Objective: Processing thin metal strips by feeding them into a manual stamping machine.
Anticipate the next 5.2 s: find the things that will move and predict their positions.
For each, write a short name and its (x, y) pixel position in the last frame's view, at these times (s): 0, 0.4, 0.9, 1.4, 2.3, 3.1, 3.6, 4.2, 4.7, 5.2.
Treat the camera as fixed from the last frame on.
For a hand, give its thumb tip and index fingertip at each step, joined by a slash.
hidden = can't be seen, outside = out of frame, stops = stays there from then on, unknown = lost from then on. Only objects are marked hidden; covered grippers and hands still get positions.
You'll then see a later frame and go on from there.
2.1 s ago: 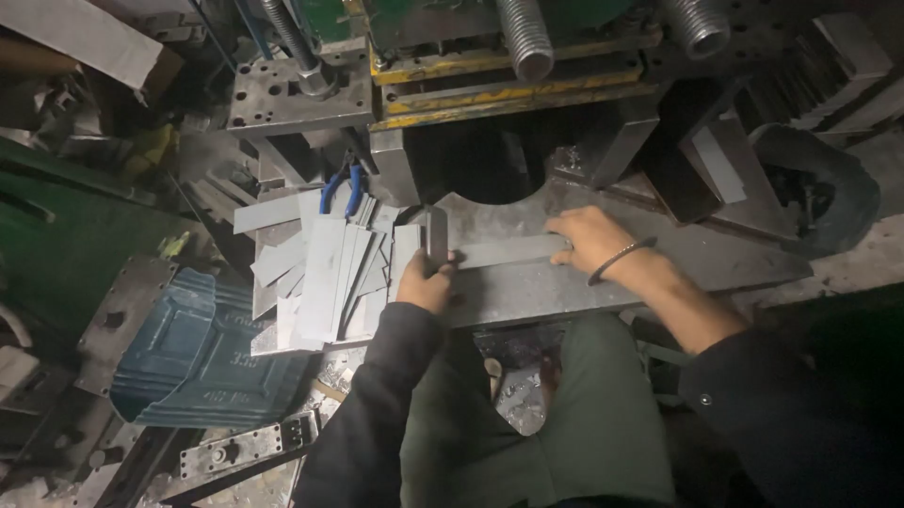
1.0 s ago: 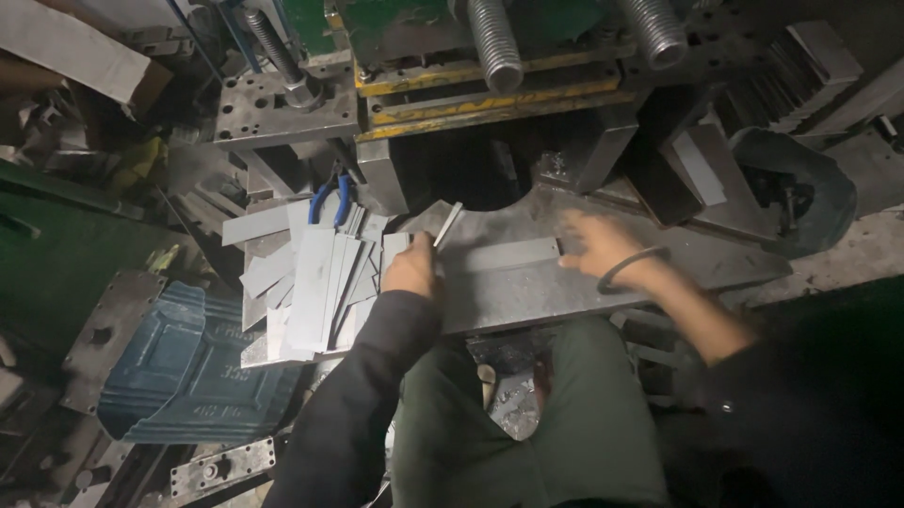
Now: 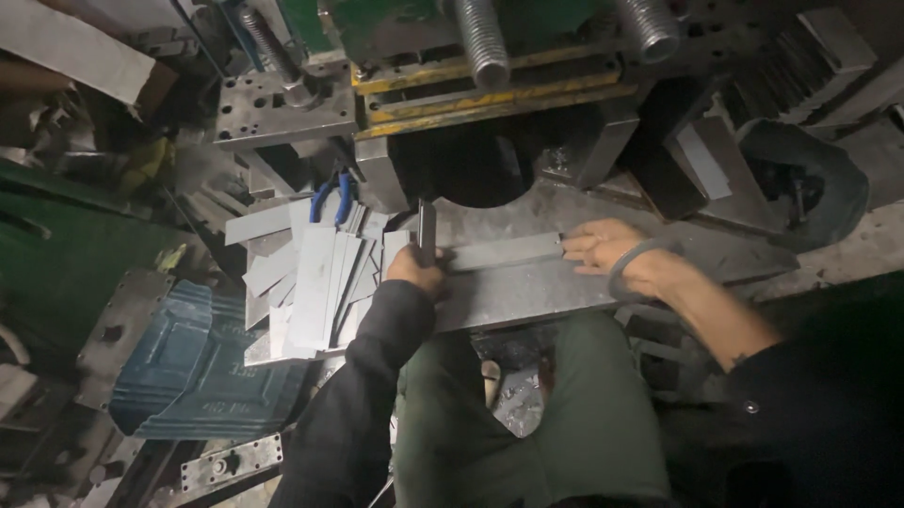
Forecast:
bunch of thin metal strips: (427, 236) (417, 234) (473, 241) (447, 239) (413, 287) (401, 287) stops
thin grey metal strip: hidden hidden hidden hidden (466, 222) (479, 89) (479, 93) (489, 116) (499, 140) (500, 250)
left hand: (446, 266)/(435, 255) (428, 272)/(422, 253) (446, 251)/(452, 229) (418, 244)/(425, 242) (429, 253)/(417, 252) (393, 273)/(388, 258) (399, 288)/(401, 258) (415, 285)/(400, 272) (397, 286)/(391, 273) (409, 282)/(395, 271)
right hand: (591, 267)/(573, 232) (561, 260)/(557, 214) (556, 263)/(538, 229) (555, 278)/(537, 221) (477, 217)/(488, 208) (548, 105)/(522, 110) (531, 110)/(522, 102) (524, 108)/(543, 96) (511, 145)/(513, 145) (505, 261)/(510, 274)

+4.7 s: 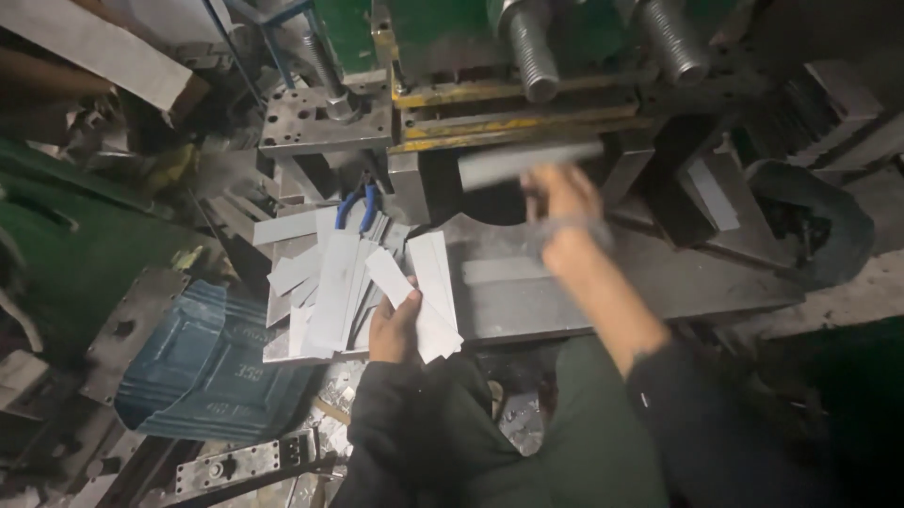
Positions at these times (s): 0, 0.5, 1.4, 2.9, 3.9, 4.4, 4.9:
thin grey metal strip: (530, 162) (519, 268) stops
thin grey metal strip: hidden hidden (507, 120) hidden (523, 295) stops
thin grey metal strip: hidden hidden hidden hidden hidden (519, 194) (501, 118)
left hand: (413, 297)/(407, 284) (427, 294)/(411, 282) (437, 296)/(428, 286) (439, 295)/(430, 286) (433, 297)/(424, 285) (427, 291)/(423, 275) (430, 290)/(424, 273)
right hand: (536, 168)/(538, 168) (521, 279)/(525, 293) (531, 131)/(535, 133) (574, 133)/(556, 134) (512, 311)/(515, 316) (536, 200)/(546, 200) (548, 133)/(542, 128)

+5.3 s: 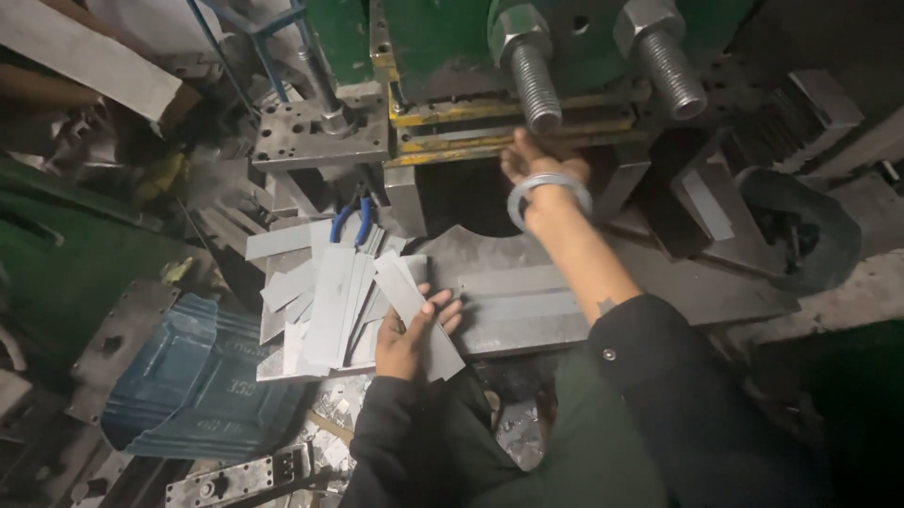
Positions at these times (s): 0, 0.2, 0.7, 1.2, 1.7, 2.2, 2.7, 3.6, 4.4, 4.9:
thin grey metal strip: (497, 133) (500, 131) (508, 187) (515, 245) (523, 304) (522, 304) (521, 303) (521, 303) hidden hidden
thin grey metal strip: hidden hidden hidden hidden hidden (479, 284) (497, 134) hidden (533, 311) (531, 306)
left hand: (427, 306)/(421, 287) (430, 303)/(423, 285) (430, 302)/(425, 286) (409, 311)/(419, 285) (432, 305)/(424, 299) (440, 301)/(435, 292) (432, 302)/(430, 287) (428, 299)/(432, 286) (425, 306)/(421, 288) (440, 310)/(432, 297)
right hand: (562, 153)/(535, 147) (545, 137)/(540, 142) (540, 146)/(543, 144) (561, 148)/(563, 150) (533, 309)/(537, 323) (485, 288)/(485, 282) (526, 129)/(533, 138) (548, 141)/(547, 145) (541, 318)/(544, 323) (467, 316)/(469, 310)

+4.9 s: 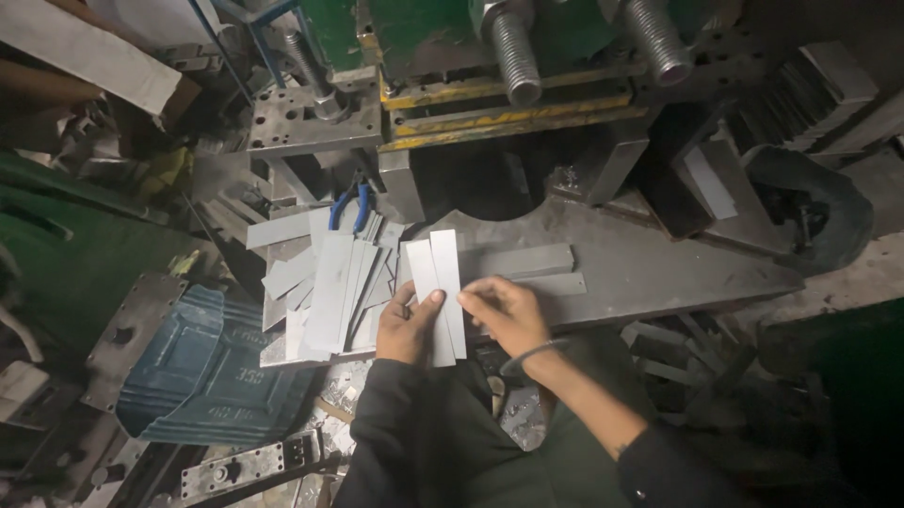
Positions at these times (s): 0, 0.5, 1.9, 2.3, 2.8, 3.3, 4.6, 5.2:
thin grey metal strip: (449, 292) (516, 134) (499, 111) (497, 110) (496, 108) hidden (511, 289) (511, 289)
thin grey metal strip: hidden hidden hidden hidden hidden hidden (505, 130) (493, 113)
left hand: (436, 295)/(429, 282) (414, 283)/(420, 278) (416, 285)/(421, 278) (414, 283)/(419, 277) (414, 284)/(420, 276) (415, 283)/(417, 276) (408, 280)/(424, 271) (407, 281)/(423, 272)
right hand: (462, 299)/(464, 294) (530, 146)/(538, 144) (523, 117)/(532, 123) (521, 110)/(530, 123) (522, 111)/(531, 123) (547, 110)/(538, 118) (518, 142)/(525, 139) (542, 117)/(540, 119)

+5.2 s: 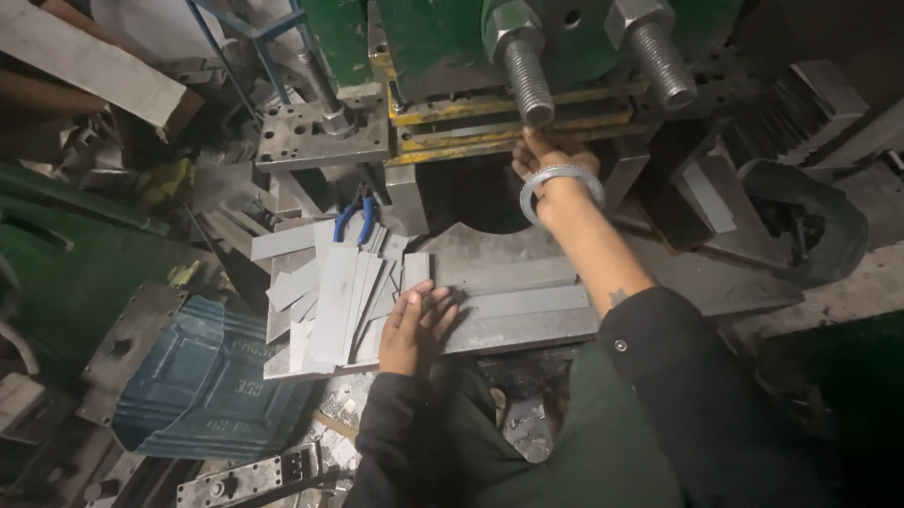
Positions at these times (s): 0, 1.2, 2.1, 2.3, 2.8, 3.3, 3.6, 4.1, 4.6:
thin grey metal strip: (501, 128) (532, 267) (525, 300) stops
bunch of thin metal strips: hidden hidden (415, 303) (415, 303) (407, 297) (393, 290) (441, 335) (512, 390) (543, 384)
left hand: (414, 293)/(429, 284) (413, 295)/(426, 281) (466, 326)/(446, 311) (462, 327)/(446, 305) (416, 322)/(394, 299) (392, 306)/(373, 296) (430, 325)/(438, 317) (509, 411)/(507, 396) (545, 425)/(542, 405)
right hand: (549, 133)/(547, 134) (544, 277)/(555, 275) (594, 326)/(591, 291) (595, 326)/(596, 293) (566, 347)/(562, 325) (566, 351)/(563, 332) (546, 351)/(540, 336) (526, 397)/(516, 393) (558, 410)/(552, 415)

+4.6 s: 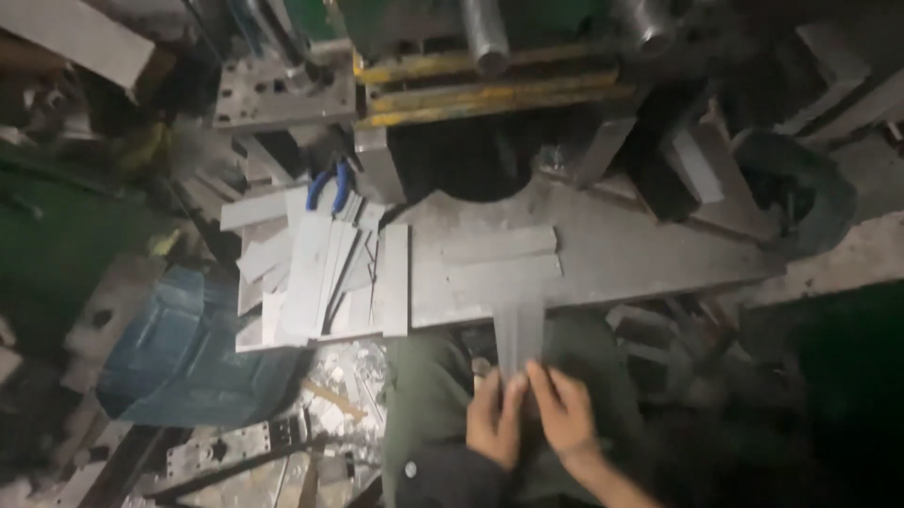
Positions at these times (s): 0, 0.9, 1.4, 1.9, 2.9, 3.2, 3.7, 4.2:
bunch of thin metal strips: (518, 350) (436, 314) (389, 272) (395, 255) (392, 256) (395, 256) (392, 255) (385, 256)
thin grey metal strip: hidden (490, 321) (495, 184) (479, 86) (474, 84) (477, 84) (503, 168) (530, 256)
left hand: (518, 390)/(516, 371) (466, 337)/(450, 306) (423, 280)/(373, 270) (427, 267)/(393, 251) (426, 267)/(395, 256) (426, 269)/(398, 258) (424, 269)/(391, 254) (407, 259)/(375, 257)
right hand: (532, 376)/(527, 380) (487, 305)/(484, 290) (511, 166)/(528, 181) (522, 92)/(515, 91) (539, 90)/(520, 91) (508, 89)/(526, 91) (511, 89)/(515, 82) (526, 255)/(532, 262)

